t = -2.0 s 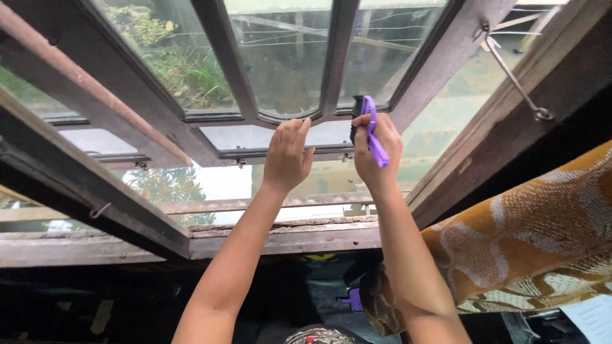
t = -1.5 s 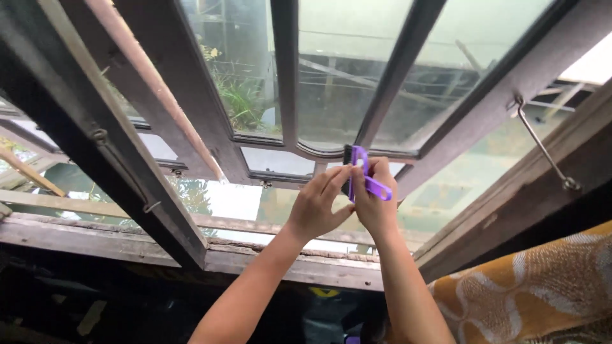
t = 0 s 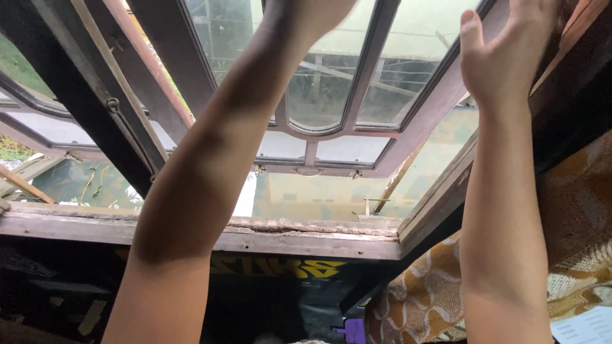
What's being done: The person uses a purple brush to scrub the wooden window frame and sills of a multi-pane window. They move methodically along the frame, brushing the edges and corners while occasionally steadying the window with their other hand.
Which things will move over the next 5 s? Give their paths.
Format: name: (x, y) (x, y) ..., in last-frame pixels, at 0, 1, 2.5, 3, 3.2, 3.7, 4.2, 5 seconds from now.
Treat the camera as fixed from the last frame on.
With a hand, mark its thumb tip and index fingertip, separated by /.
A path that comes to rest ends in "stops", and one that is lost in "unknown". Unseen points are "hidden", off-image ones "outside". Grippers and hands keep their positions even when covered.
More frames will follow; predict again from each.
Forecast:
purple hand brush with black bristles: hidden (347, 6) (344, 24) (350, 69) (341, 74) (344, 107) (342, 85) (327, 149)
left hand: outside/(326, 26) outside/(352, 14) (363, 8)/(359, 10) (357, 64)/(359, 55) (348, 68)/(351, 66) (339, 121)/(343, 118) (346, 91)/(349, 85) (319, 162)/(323, 149)

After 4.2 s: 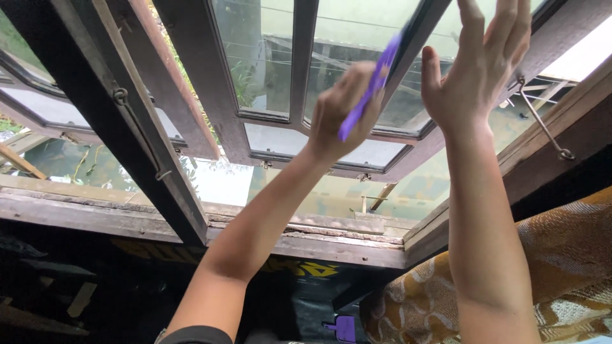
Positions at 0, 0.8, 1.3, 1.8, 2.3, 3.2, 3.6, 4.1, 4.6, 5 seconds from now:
purple hand brush with black bristles: (375, 81) (343, 146) (317, 149) (313, 165) (327, 151) (325, 138) (317, 136) (329, 128) (321, 125) (332, 125)
left hand: (378, 88)/(382, 82) (333, 159)/(339, 146) (308, 166)/(310, 151) (324, 180)/(321, 171) (296, 158)/(290, 129) (288, 160)/(284, 131) (290, 158)/(284, 128) (292, 155)/(285, 124) stops
right hand: (428, 41)/outside (426, 33)/outside (429, 45)/(456, 8) (321, 186)/(322, 156) (333, 163)/(331, 148) (330, 138)/(324, 128) (315, 140)/(310, 132) (319, 128)/(318, 118) (314, 122)/(314, 123) (324, 125)/(327, 122)

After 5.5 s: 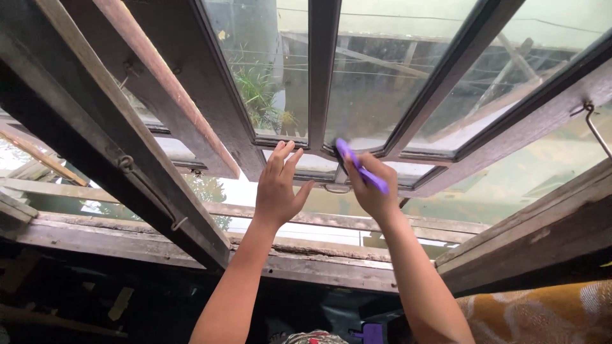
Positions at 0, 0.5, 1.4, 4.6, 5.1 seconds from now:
purple hand brush with black bristles: (353, 161) (348, 171) (346, 188) (396, 58) (414, 50)
left hand: (312, 183)/(304, 153) (312, 183)/(304, 153) (312, 185)/(304, 155) (319, 52)/outside (322, 94)/(313, 34)
right hand: (350, 164)/(350, 163) (346, 166)/(346, 169) (345, 187)/(339, 184) (387, 41)/(383, 50) (406, 38)/(392, 57)

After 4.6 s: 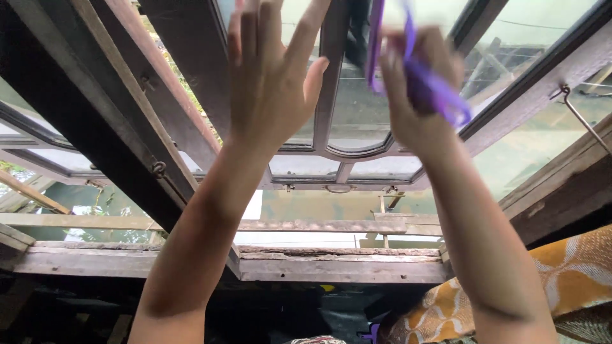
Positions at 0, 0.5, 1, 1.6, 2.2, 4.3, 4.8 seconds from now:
purple hand brush with black bristles: (404, 53) (415, 46) (392, 99) (375, 139) (352, 165) (581, 34) outside
left hand: (326, 54)/outside (328, 93)/(323, 38) (320, 128)/(315, 90) (319, 167)/(316, 138) (317, 179)/(315, 146) (383, 72)/(386, 26) (379, 75)/(382, 31)
right hand: (395, 39)/(392, 46) (408, 36)/(396, 53) unknown

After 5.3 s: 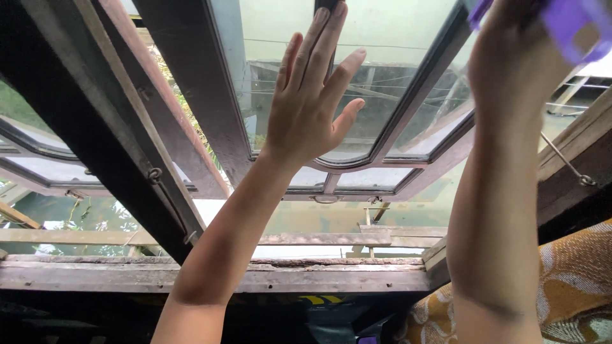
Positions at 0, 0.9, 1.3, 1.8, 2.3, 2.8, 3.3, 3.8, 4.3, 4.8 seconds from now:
purple hand brush with black bristles: hidden hidden (393, 47) (346, 191) (333, 189) (347, 180) (343, 195) (430, 181) (394, 185) (404, 201)
left hand: (362, 96)/(360, 61) (329, 98)/(325, 72) (308, 128)/(304, 111) (306, 199)/(302, 175) (315, 202)/(308, 167) (311, 204)/(307, 170) (318, 206)/(312, 174) (350, 208)/(353, 182) stops

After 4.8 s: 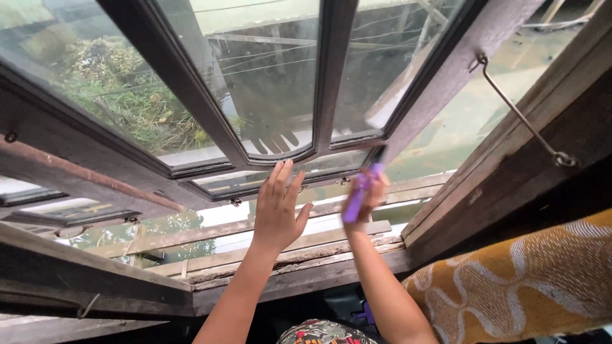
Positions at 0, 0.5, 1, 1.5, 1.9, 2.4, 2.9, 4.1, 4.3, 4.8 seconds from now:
purple hand brush with black bristles: (365, 184) (375, 183) (346, 194) (274, 228) (224, 224) (266, 208) (201, 214) (201, 214) (258, 199) (216, 210)
left hand: (308, 204)/(305, 174) (279, 220)/(276, 204) (269, 236)/(266, 226) (264, 250)/(253, 227) (226, 226)/(230, 214) (256, 209)/(267, 197) (206, 207)/(198, 202) (201, 208)/(195, 199) (262, 193)/(257, 185) (220, 210)/(219, 203)
right hand: (355, 178)/(355, 171) (369, 183)/(364, 180) (345, 188)/(342, 179) (266, 230)/(266, 223) (249, 273)/(243, 230) (317, 191)/(315, 178) (300, 141)/(337, 121) (311, 148)/(332, 130) stops

